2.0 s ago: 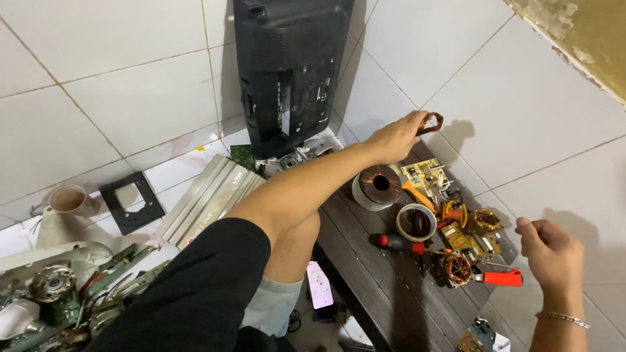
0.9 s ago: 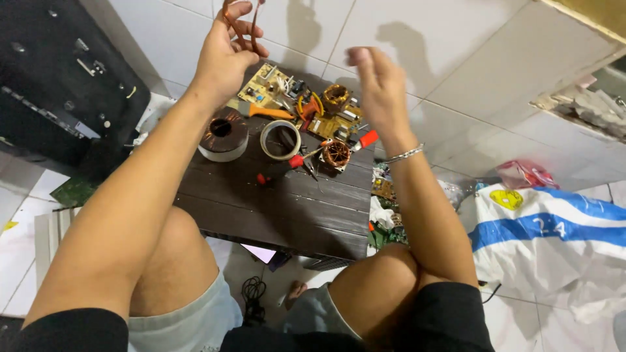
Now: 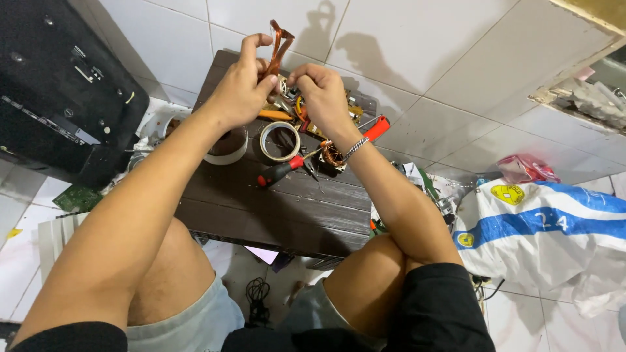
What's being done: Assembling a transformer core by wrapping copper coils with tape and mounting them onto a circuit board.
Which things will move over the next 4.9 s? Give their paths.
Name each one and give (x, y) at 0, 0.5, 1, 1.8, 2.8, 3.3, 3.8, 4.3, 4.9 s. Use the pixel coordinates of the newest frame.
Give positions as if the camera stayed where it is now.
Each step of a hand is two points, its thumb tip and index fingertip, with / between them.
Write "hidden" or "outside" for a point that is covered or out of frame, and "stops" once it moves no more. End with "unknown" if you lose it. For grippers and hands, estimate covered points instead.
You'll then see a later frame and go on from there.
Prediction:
loop bundle of copper wire: (278, 49) (287, 51) (267, 59) (266, 63) (199, 60) (251, 67) (221, 86) (243, 89) (220, 84)
left hand: (270, 78)/(270, 40) (276, 80)/(282, 55) (271, 71)/(268, 62) (258, 64)/(257, 61) (208, 63)/(196, 66) (257, 89)/(254, 76) (285, 90)/(288, 94) (247, 76)/(243, 86) (223, 131)/(221, 128)
right hand: (303, 81)/(290, 86) (312, 74)/(297, 76) (297, 95)/(285, 101) (276, 110)/(263, 112) (414, 49)/(404, 52) (360, 97)/(352, 86) (289, 95)/(295, 87) (278, 107)/(276, 111) (272, 128)/(269, 125)

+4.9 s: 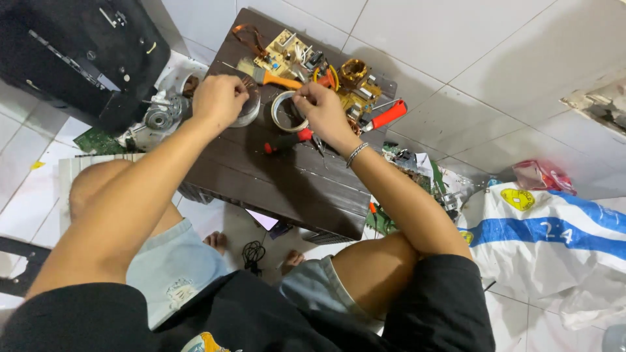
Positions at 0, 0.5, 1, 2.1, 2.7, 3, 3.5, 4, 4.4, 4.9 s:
left hand: (244, 96)/(242, 93) (229, 94)/(234, 89) (227, 94)/(231, 88) (226, 92)/(231, 90) (230, 94)/(234, 93) (232, 93)/(231, 97) (233, 99)/(233, 100) stops
right hand: (296, 101)/(293, 97) (242, 78)/(241, 77) (245, 93)/(243, 94) (240, 92)/(237, 86) (231, 81)/(231, 80) (243, 89)/(247, 90) (250, 86)/(242, 78) (238, 96)/(236, 90) (241, 91)/(244, 102) (237, 92)/(232, 86)

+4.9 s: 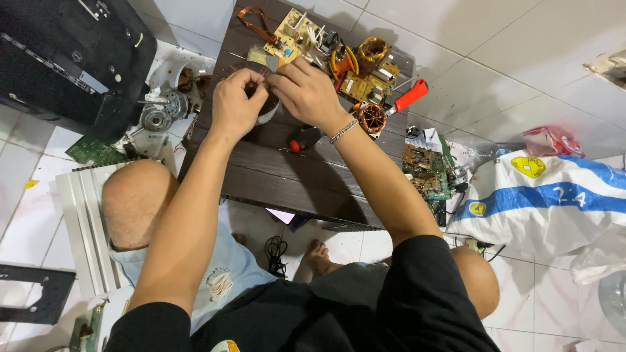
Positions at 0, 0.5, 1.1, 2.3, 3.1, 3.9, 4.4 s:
right hand: (274, 83)/(270, 77) (283, 77)/(282, 70) (273, 78)/(273, 89) (275, 85)/(274, 79) (274, 86)/(272, 80) (274, 87)/(276, 83) (276, 85)/(271, 77)

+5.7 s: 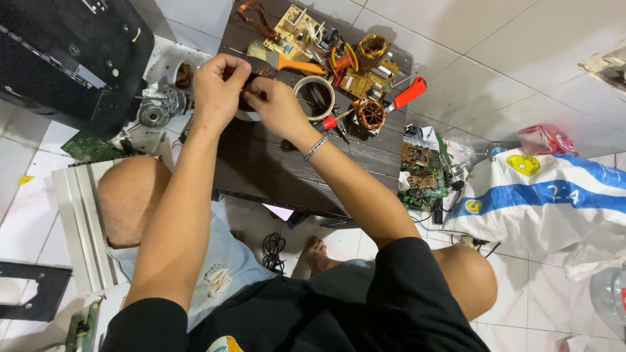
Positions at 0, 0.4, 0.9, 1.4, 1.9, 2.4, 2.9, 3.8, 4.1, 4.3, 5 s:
left hand: (244, 69)/(246, 71) (244, 71)/(246, 75) (248, 72)/(249, 76) (247, 71)/(247, 72) (246, 69)/(246, 72) (249, 72)/(251, 75) (244, 83)/(234, 83) (259, 100)/(257, 74) (210, 66)/(221, 57) (241, 81)/(245, 78) (237, 96)/(241, 96)
right hand: (249, 98)/(252, 101) (248, 94)/(247, 95) (255, 92)/(253, 91) (255, 98)/(253, 95) (270, 96)/(259, 76) (254, 94)/(252, 94) (265, 97)/(269, 89) (265, 106)/(265, 103) (268, 109)/(267, 103) (272, 106)/(285, 99) (271, 107)/(279, 93)

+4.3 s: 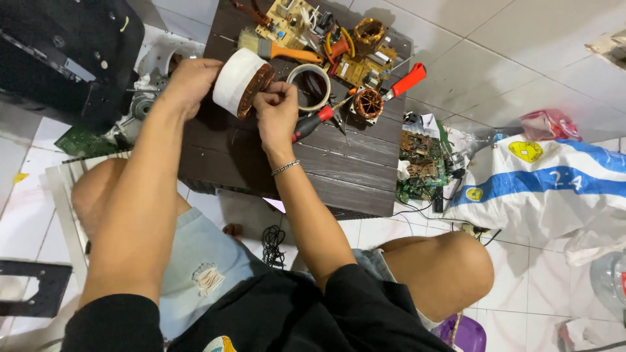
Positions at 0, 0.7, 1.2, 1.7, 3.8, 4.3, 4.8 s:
left hand: (225, 72)/(230, 69) (222, 88)/(226, 88) (213, 76)/(219, 84) (213, 64)/(215, 74) unknown
right hand: (258, 98)/(272, 89) (257, 99)/(265, 84) (246, 90)/(270, 64) (250, 90)/(268, 65) (249, 88)/(267, 60) (248, 85)/(263, 62) (246, 82)/(262, 61)

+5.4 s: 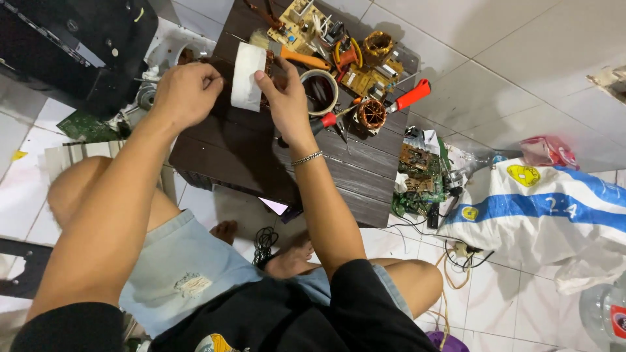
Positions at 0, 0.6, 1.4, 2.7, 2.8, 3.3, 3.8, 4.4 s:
left hand: (216, 83)/(215, 87) (221, 93)/(225, 93) (222, 109)/(218, 90) (244, 99)/(235, 81) (245, 100)/(236, 82) (238, 104)/(238, 82) (228, 68)/(241, 85) (226, 63)/(239, 80)
right hand: (259, 76)/(276, 59) (274, 75)/(276, 79) (242, 95)/(235, 108) (282, 93)/(277, 91) (280, 92)/(275, 91) (276, 85)/(274, 80) (273, 88)/(267, 84) (279, 84)/(275, 81)

